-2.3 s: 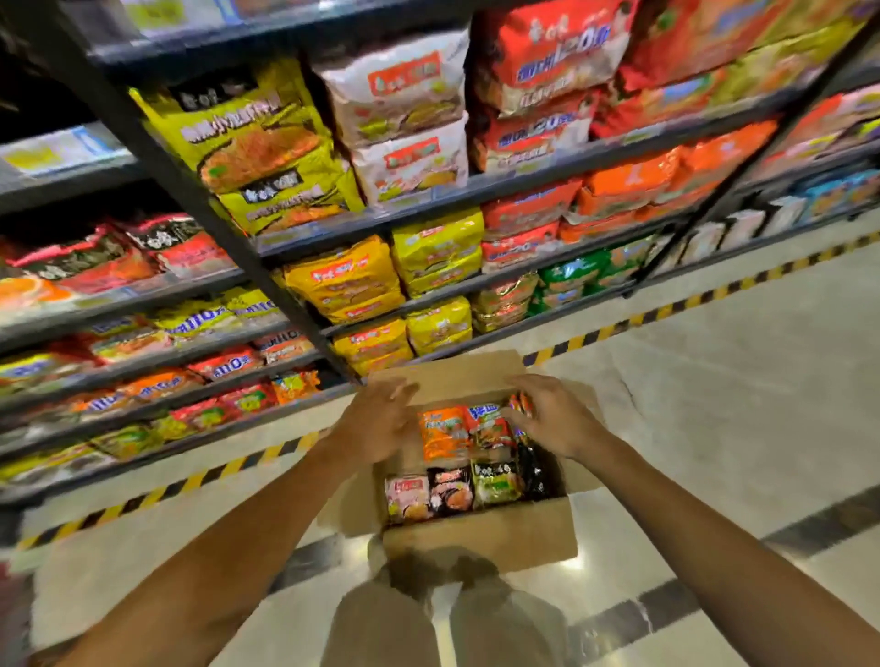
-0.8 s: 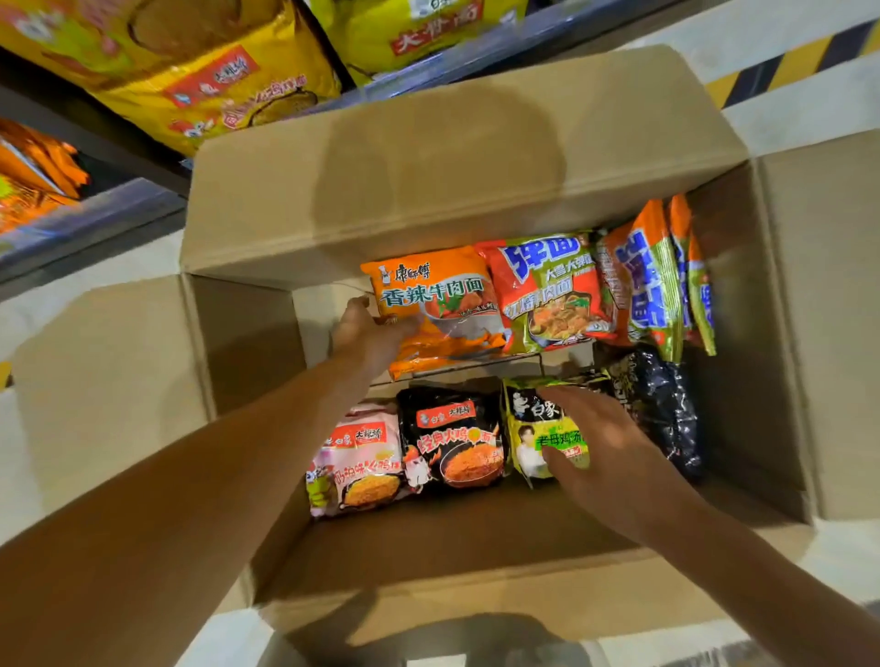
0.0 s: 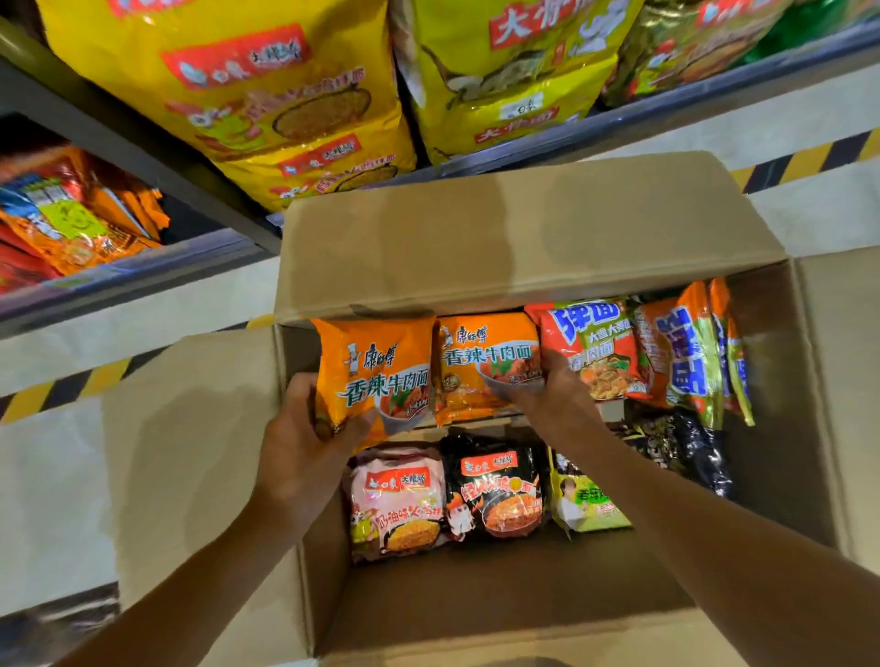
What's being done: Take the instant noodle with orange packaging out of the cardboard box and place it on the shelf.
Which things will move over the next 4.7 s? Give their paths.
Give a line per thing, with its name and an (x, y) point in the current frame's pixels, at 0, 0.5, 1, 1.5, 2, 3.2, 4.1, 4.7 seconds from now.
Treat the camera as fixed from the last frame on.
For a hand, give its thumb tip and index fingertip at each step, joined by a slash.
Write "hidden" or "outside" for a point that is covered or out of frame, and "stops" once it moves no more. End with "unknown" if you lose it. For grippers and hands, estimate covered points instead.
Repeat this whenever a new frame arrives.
orange instant noodle packet: (374, 378) (362, 381) (295, 376) hidden hidden hidden hidden hidden
orange instant noodle packet: (487, 366) (481, 369) (535, 381) hidden hidden hidden hidden hidden
left hand: (373, 414)/(347, 393) (361, 417)/(337, 393) (297, 436)/(255, 394) unknown
right hand: (487, 379)/(520, 364) (485, 386)/(516, 382) (561, 401)/(585, 375) unknown

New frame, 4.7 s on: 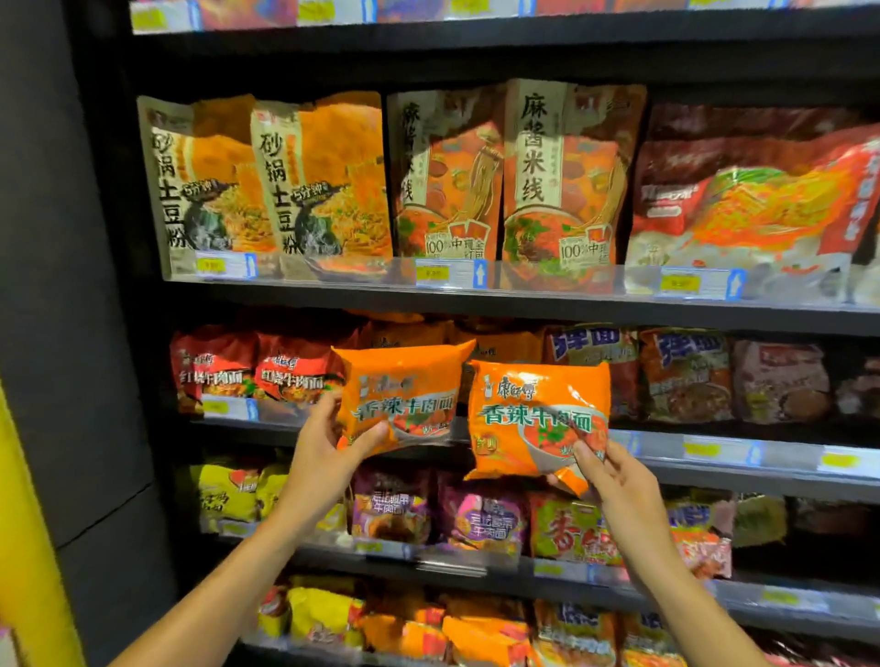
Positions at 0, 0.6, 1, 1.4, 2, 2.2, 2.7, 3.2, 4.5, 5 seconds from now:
orange instant noodle packet: (400, 395) (405, 361) (412, 372) (408, 370) (386, 363) (386, 363) (386, 363) (386, 363) hidden hidden
orange instant noodle packet: (539, 421) (516, 403) (534, 406) (533, 386) (495, 363) (480, 371) (474, 372) (474, 372) hidden hidden
left hand: (387, 425)/(373, 395) (387, 387)/(387, 348) (385, 393)/(384, 382) (390, 377)/(378, 382) (442, 421)/(442, 393) (435, 422)/(431, 390) (439, 423)/(433, 390) (511, 449)/(517, 413) outside outside
right hand: (577, 444)/(571, 433) (553, 431)/(546, 420) (571, 431)/(565, 421) (570, 409)/(565, 405) (528, 379)/(544, 398) (515, 388)/(535, 402) (503, 391)/(546, 415) (587, 478)/(607, 434) unknown

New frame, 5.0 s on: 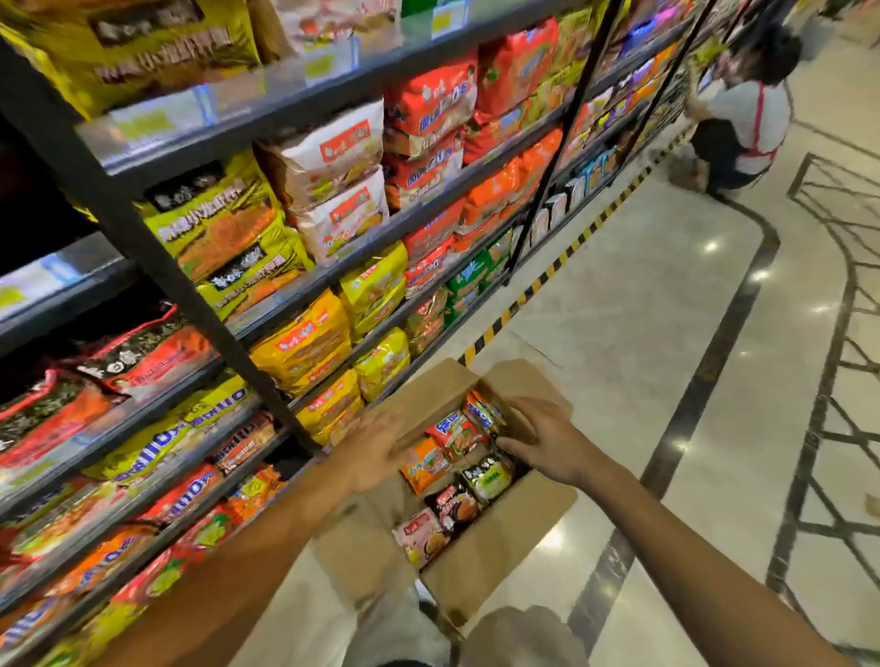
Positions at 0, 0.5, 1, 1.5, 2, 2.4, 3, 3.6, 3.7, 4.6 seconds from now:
orange instant noodle packet: (424, 463) (424, 463) (424, 463) (424, 463) (425, 462) (411, 466) (389, 478) (389, 477) (389, 477) (358, 414)
orange instant noodle packet: hidden hidden hidden hidden hidden (432, 449) (424, 463) (421, 464) (420, 464) (426, 394)
left hand: (420, 448)/(407, 414) (424, 430)/(410, 420) (429, 461)/(422, 448) (427, 473)/(405, 460) (425, 464)/(414, 466) (413, 470)/(403, 468) (392, 486)/(381, 480) (394, 486)/(381, 478) (393, 486)/(381, 478) (359, 434)/(343, 418)
right hand: (491, 436)/(502, 401) (478, 415)/(475, 392) (470, 449)/(466, 433) (467, 465)/(462, 450) (467, 467)/(462, 452) (458, 467)/(455, 456) (421, 469)/(437, 480) (416, 467)/(437, 477) (415, 470)/(435, 473) (442, 411)/(451, 395)

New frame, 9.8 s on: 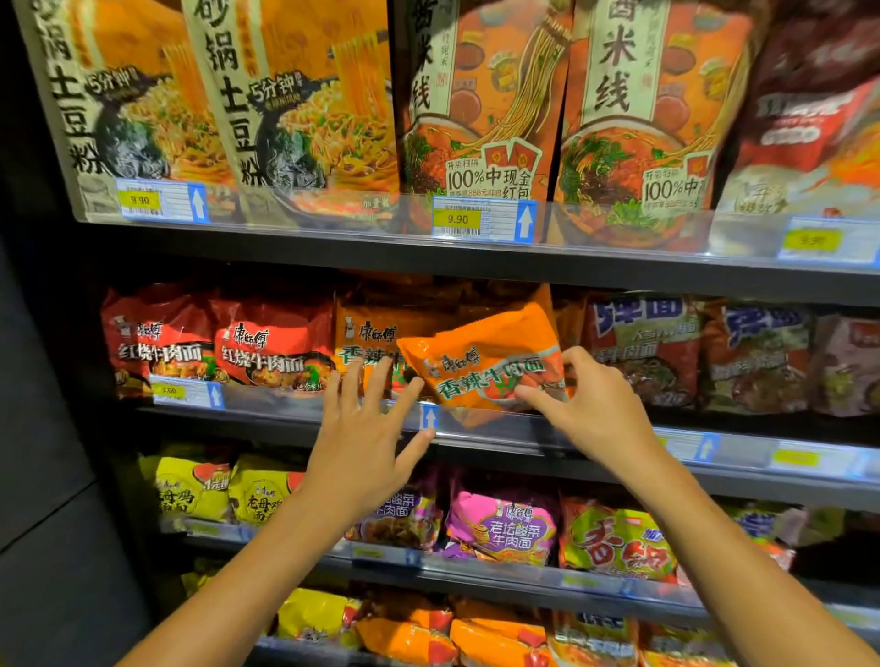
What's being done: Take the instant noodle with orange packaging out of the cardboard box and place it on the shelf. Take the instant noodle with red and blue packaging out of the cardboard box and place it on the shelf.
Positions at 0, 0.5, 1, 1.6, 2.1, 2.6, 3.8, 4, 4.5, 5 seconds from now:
orange instant noodle packet: (485, 363) (514, 361) stops
left hand: (428, 429)/(412, 383) (451, 410)/(432, 353) (452, 433)/(428, 375) (725, 633)/(673, 540) outside unknown
right hand: (517, 389)/(551, 380) (527, 384)/(573, 407) (578, 404)/(597, 419) outside/(818, 580) unknown

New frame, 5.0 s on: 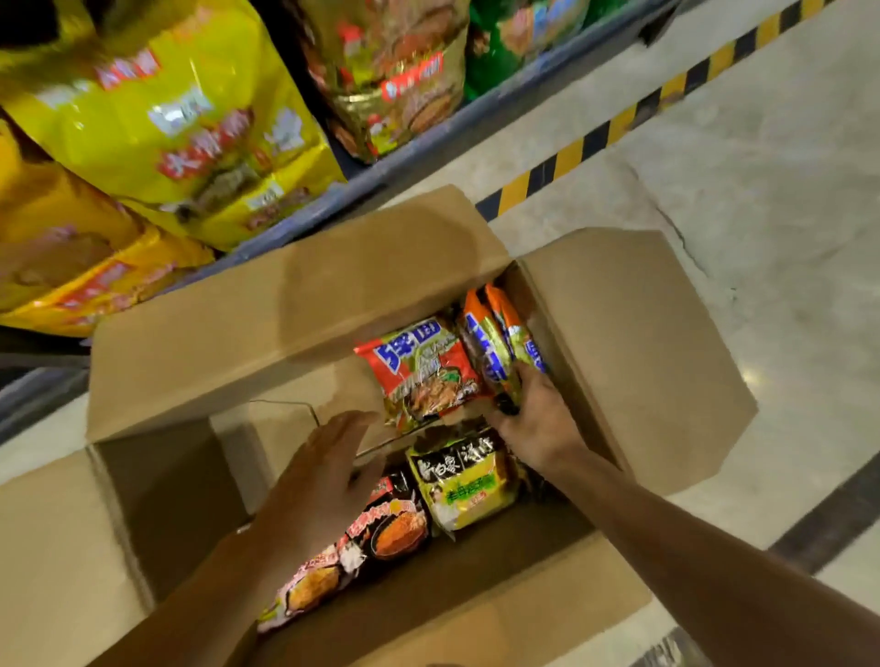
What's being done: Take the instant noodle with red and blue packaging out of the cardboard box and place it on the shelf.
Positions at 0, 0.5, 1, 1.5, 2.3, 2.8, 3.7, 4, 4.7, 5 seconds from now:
red and blue instant noodle packet: (419, 371) (419, 371) (419, 371) (418, 368) (202, 422) hidden hidden hidden hidden hidden
orange, green and blue instant noodle packets: (499, 340) (496, 340) (498, 340) (508, 352) (569, 325) hidden hidden hidden hidden hidden
left hand: (385, 452)/(380, 411) (365, 448)/(365, 415) (380, 426)/(375, 410) (423, 386)/(395, 394) (91, 557)/(55, 494) unknown
right hand: (483, 403)/(512, 361) (463, 387)/(502, 356) (504, 375)/(526, 352) (512, 393)/(531, 366) (607, 479)/(629, 364) unknown

